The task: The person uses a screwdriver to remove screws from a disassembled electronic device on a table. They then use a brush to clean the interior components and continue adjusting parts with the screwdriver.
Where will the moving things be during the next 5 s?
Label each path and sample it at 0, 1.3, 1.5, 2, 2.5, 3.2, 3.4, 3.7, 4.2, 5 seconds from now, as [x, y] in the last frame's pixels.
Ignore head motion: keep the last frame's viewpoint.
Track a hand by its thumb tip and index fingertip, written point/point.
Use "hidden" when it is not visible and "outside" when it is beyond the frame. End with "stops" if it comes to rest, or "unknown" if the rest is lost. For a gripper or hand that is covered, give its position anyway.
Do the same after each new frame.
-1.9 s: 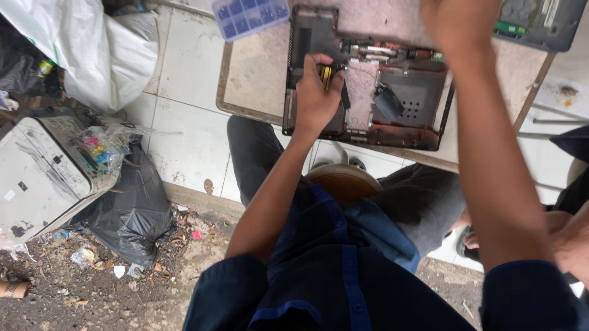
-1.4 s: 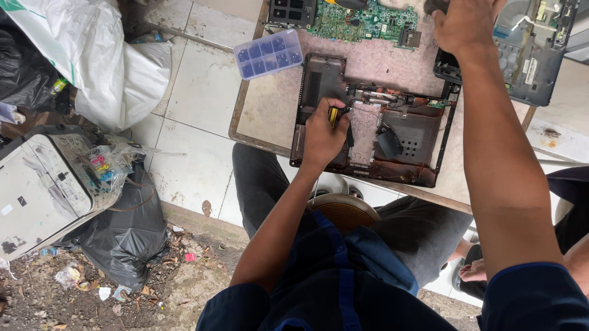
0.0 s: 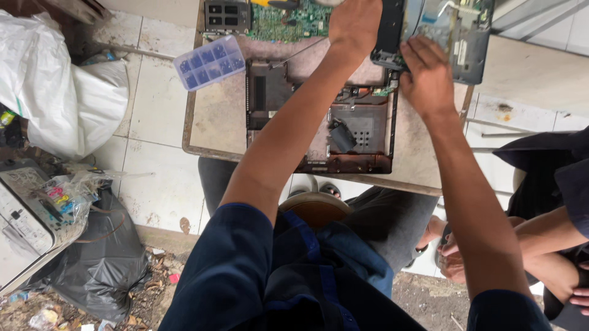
yellow and black screwdriver: [329, 39] [294, 7] [262, 91] [304, 144] [231, 114] [236, 115] stops
wooden-handled paintbrush: hidden [347, 11] [338, 65] [363, 113] [305, 87] [293, 114] [288, 108] [282, 104] [281, 90] [308, 86]
left hand: [363, 24]/[373, 11] [313, 56]/[317, 28] [306, 106]/[300, 82] [330, 149]/[320, 126] [251, 108]/[241, 97] [247, 110]/[242, 102] stops
right hand: [410, 69]/[402, 42] [411, 69]/[402, 52] [404, 73]/[402, 49] [369, 104]/[360, 103] [292, 88]/[289, 88] [290, 104]/[283, 106] [284, 102]/[283, 109] [281, 88]/[275, 92] [276, 81]/[271, 86] [300, 81]/[299, 95]

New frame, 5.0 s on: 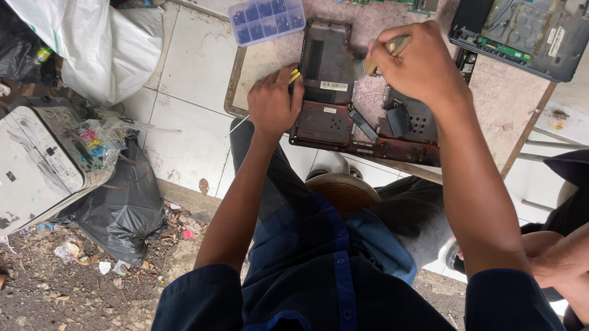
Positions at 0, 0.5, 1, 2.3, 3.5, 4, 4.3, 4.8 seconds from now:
wooden-handled paintbrush: [379, 57] [372, 63] [368, 59] [343, 23] [334, 32] [338, 31] [357, 46] [391, 56]
right hand: [372, 50]/[366, 66] [356, 55]/[354, 72] [354, 48]/[353, 66] [327, 17]/[341, 37] [322, 23]/[322, 44] [326, 22]/[337, 50] [340, 48]/[348, 54] [378, 50]/[388, 54]

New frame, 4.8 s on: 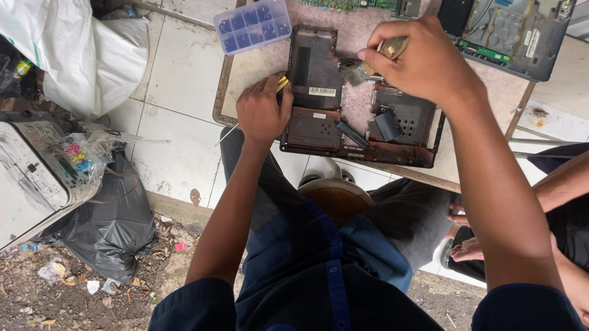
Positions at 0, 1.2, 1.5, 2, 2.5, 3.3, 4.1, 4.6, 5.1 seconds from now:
yellow and black screwdriver: [279, 85] [279, 85] [280, 85] [279, 87] [279, 86] [279, 88] [382, 126] stops
wooden-handled paintbrush: [375, 61] [378, 51] [404, 53] [406, 55] [421, 58] [449, 79] [449, 85] [445, 84] [439, 94]
left hand: [286, 85]/[282, 76] [286, 86]/[283, 74] [286, 86]/[282, 74] [287, 86]/[282, 75] [287, 87]/[282, 75] [287, 86]/[283, 73] [399, 132]/[396, 112] stops
right hand: [363, 55]/[372, 59] [370, 56]/[372, 51] [391, 53]/[394, 54] [392, 54]/[401, 59] [419, 47]/[422, 49] [436, 67]/[446, 89] [439, 74]/[433, 88] [445, 70]/[437, 76] [434, 81]/[433, 100]

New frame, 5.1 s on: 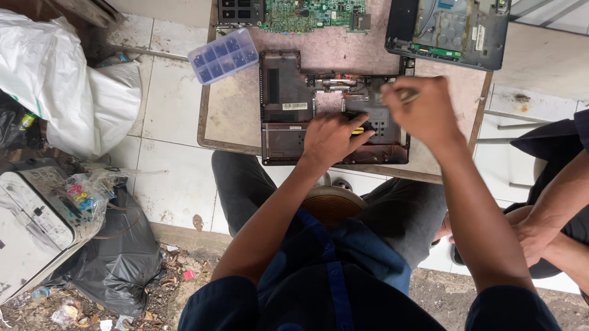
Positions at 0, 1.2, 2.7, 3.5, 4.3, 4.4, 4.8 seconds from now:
wooden-handled paintbrush: [396, 94] [405, 82] [419, 101] [412, 104] [422, 154] [423, 154] [409, 154]
right hand: [389, 83]/[391, 100] [395, 66]/[394, 91] [413, 93]/[409, 109] [409, 95]/[410, 106] [415, 142]/[416, 158] [417, 141]/[417, 155] [405, 136]/[415, 161]

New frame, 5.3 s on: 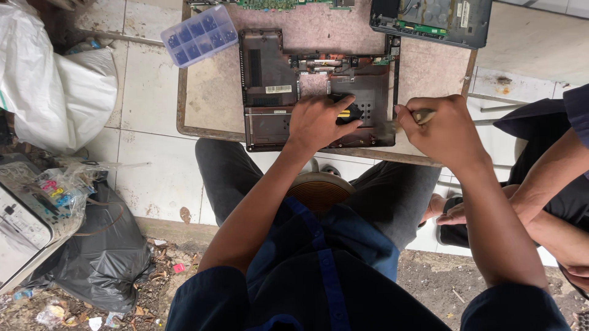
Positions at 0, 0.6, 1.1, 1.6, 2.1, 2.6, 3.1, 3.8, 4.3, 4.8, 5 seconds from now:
wooden-handled paintbrush: [410, 118] [396, 119] [406, 124] [399, 118] [391, 128] [395, 123] [389, 125] [373, 142] [386, 126] [378, 129] [380, 130]
left hand: [359, 124]/[352, 102] [360, 123]/[352, 99] [360, 123]/[351, 99] [359, 124]/[352, 103] [359, 124]/[352, 103] [360, 123]/[351, 99] [358, 126]/[353, 102] [346, 121]/[354, 100] [347, 121]/[352, 97] [345, 125]/[354, 99] [343, 129]/[354, 98]
right hand: [400, 108]/[411, 128] [383, 116]/[387, 123] [396, 109]/[397, 124] [383, 113]/[401, 133] [381, 121]/[398, 143] [382, 119]/[392, 136] [377, 115]/[385, 134] [362, 129]/[369, 148] [374, 112]/[375, 128] [367, 118]/[381, 141] [370, 114]/[384, 139]

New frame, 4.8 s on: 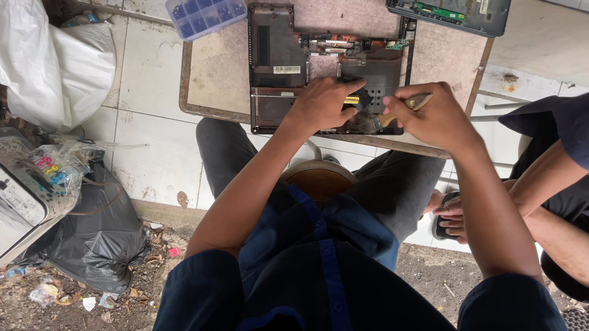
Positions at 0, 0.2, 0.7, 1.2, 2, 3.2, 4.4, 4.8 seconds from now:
wooden-handled paintbrush: [394, 112] [396, 112] [407, 111] [461, 125] [392, 128] [390, 128] [383, 131] [382, 130]
left hand: [355, 110]/[367, 83] [353, 114]/[367, 81] [359, 122]/[365, 79] [347, 120]/[365, 78] stops
right hand: [383, 100]/[396, 125] [387, 96]/[400, 122] [399, 98]/[405, 122] [439, 91]/[435, 110] [365, 120]/[367, 123] [365, 123]/[370, 123] [358, 124]/[359, 124] [357, 125]/[363, 128]

